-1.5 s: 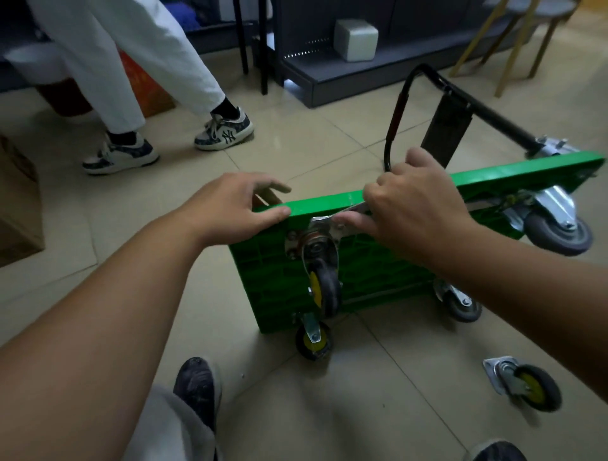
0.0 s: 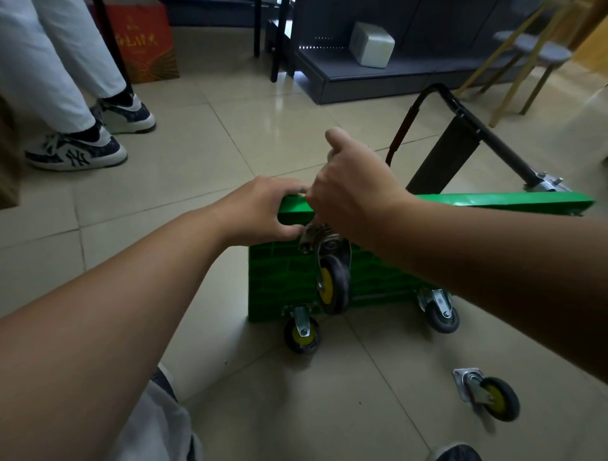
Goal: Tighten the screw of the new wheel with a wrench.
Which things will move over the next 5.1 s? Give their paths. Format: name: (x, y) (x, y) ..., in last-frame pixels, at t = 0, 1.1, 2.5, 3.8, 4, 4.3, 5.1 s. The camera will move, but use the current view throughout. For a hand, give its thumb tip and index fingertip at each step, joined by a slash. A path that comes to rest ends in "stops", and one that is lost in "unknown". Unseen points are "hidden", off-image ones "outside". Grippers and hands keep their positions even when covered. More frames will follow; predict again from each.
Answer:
green handcart with black handle: (389, 271) (387, 256) (396, 260) (385, 253) (383, 251) (380, 259) (383, 252)
silver open-end wrench: (320, 224) (315, 217) (338, 215) (318, 213) (313, 213) (311, 221) (314, 216)
left hand: (305, 229)/(315, 207) (302, 227)/(317, 198) (315, 237)/(322, 186) (308, 237)/(316, 195) (308, 236)/(315, 202) (309, 228)/(308, 206) (310, 234)/(308, 194)
right hand: (324, 191)/(350, 196) (322, 189)/(354, 190) (336, 214)/(380, 210) (316, 203)/(355, 186) (314, 195)/(346, 189) (321, 191)/(342, 193) (310, 216)/(348, 189)

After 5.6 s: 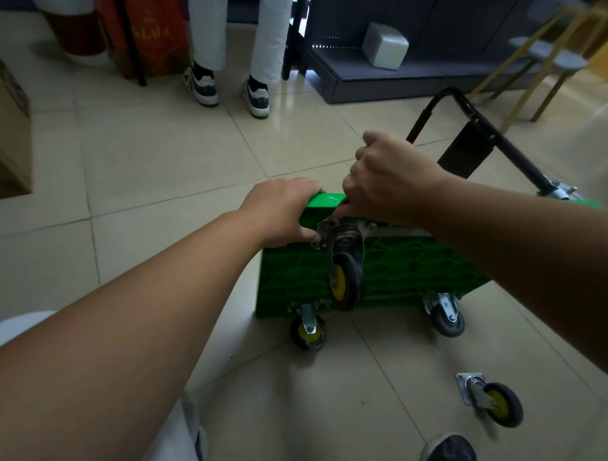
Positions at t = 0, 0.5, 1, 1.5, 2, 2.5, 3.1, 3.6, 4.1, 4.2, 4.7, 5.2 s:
green handcart with black handle: (399, 255) (391, 278) (413, 255) (401, 254) (403, 255) (403, 251) (409, 254) (412, 251) (407, 255) stops
silver open-end wrench: (336, 211) (339, 216) (330, 290) (320, 275) (317, 270) (315, 267) (318, 269) (324, 273) (321, 270) (319, 269) (317, 270) (304, 358)
left hand: (322, 234)/(323, 194) (317, 229)/(319, 203) (330, 235)/(336, 207) (362, 218)/(337, 210) (360, 212)/(331, 213) (359, 209)/(329, 209) (362, 213)/(329, 212) stops
right hand: (329, 216)/(371, 192) (338, 207)/(396, 219) (335, 296)/(313, 309) (325, 273)/(307, 287) (320, 274)/(311, 275) (322, 275)/(312, 275) (322, 270)/(302, 277) (332, 279)/(314, 287) (328, 274)/(315, 277) (324, 270)/(305, 273) (316, 275)/(295, 281) (308, 382)/(305, 374)

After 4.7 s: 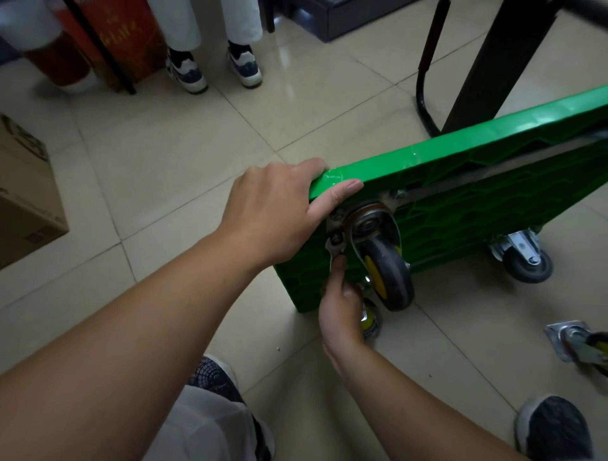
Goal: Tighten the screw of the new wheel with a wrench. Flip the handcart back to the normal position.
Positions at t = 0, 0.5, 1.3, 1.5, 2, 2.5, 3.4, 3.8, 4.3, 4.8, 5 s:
green handcart with black handle: (454, 202) (452, 200) (436, 202) (439, 200) (454, 202) (590, 99) stops
silver open-end wrench: (335, 252) (354, 340) (351, 364) (351, 363) (349, 366) (353, 358) stops
left hand: (357, 178)/(324, 177) (364, 179)/(328, 180) (356, 176)/(329, 178) (351, 180)/(333, 173) (351, 188)/(339, 172) (299, 157)/(300, 138) unknown
right hand: (335, 259)/(314, 270) (362, 366)/(359, 356) (365, 389)/(358, 380) (365, 390)/(360, 381) (345, 379)/(347, 365) (311, 118)/(318, 104) unknown

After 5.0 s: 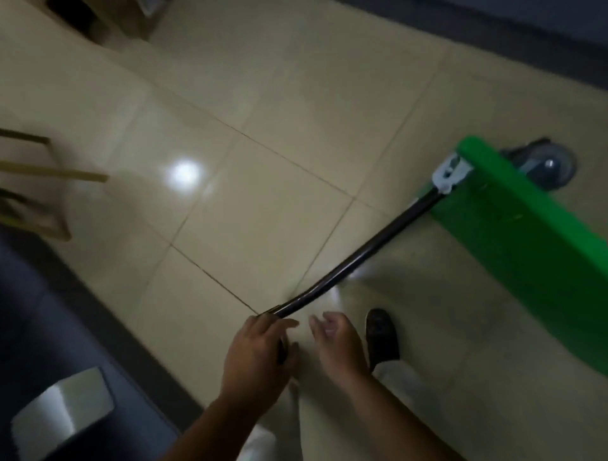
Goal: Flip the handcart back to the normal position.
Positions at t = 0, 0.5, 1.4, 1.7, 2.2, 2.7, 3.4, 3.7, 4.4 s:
green handcart with black handle: (523, 242) (507, 254) outside (589, 244) (490, 331) (399, 352) (213, 261) (143, 243) (77, 191)
left hand: (298, 353)/(298, 327) (287, 329)/(278, 331) (575, 336)/outside (459, 203)/(536, 192) (283, 292)/(317, 295) (170, 288)/(240, 263) outside/(43, 175) outside outside
right hand: (311, 316)/(320, 312) (319, 310)/(313, 312) (378, 427)/(377, 444) (529, 424)/(533, 427) outside (99, 369)/(197, 389) outside outside outside

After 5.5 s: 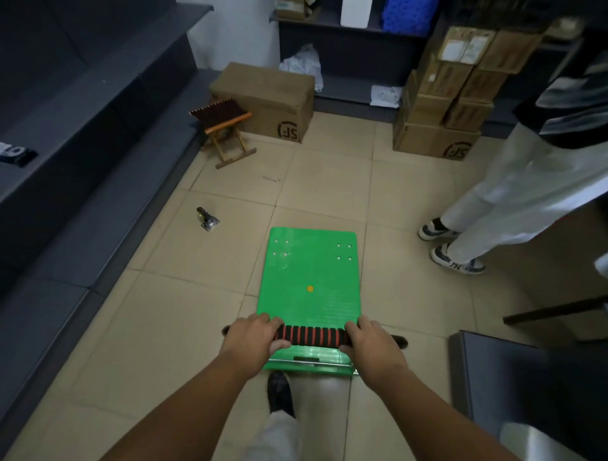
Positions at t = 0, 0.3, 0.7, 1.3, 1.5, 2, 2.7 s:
green handcart with black handle: (310, 288) (311, 224) (324, 173) (333, 158) (334, 164) (323, 220) (324, 384)
left hand: (290, 339)/(278, 324) (291, 265)/(289, 252) (299, 203)/(297, 194) (300, 187)/(297, 179) (300, 194)/(297, 185) (290, 266)/(289, 252) (273, 450)/(273, 419)
right hand: (341, 343)/(347, 331) (341, 268)/(345, 263) (344, 205)/(349, 203) (345, 183)/(349, 181) (346, 191)/(350, 189) (345, 255)/(352, 250) (350, 455)/(355, 437)

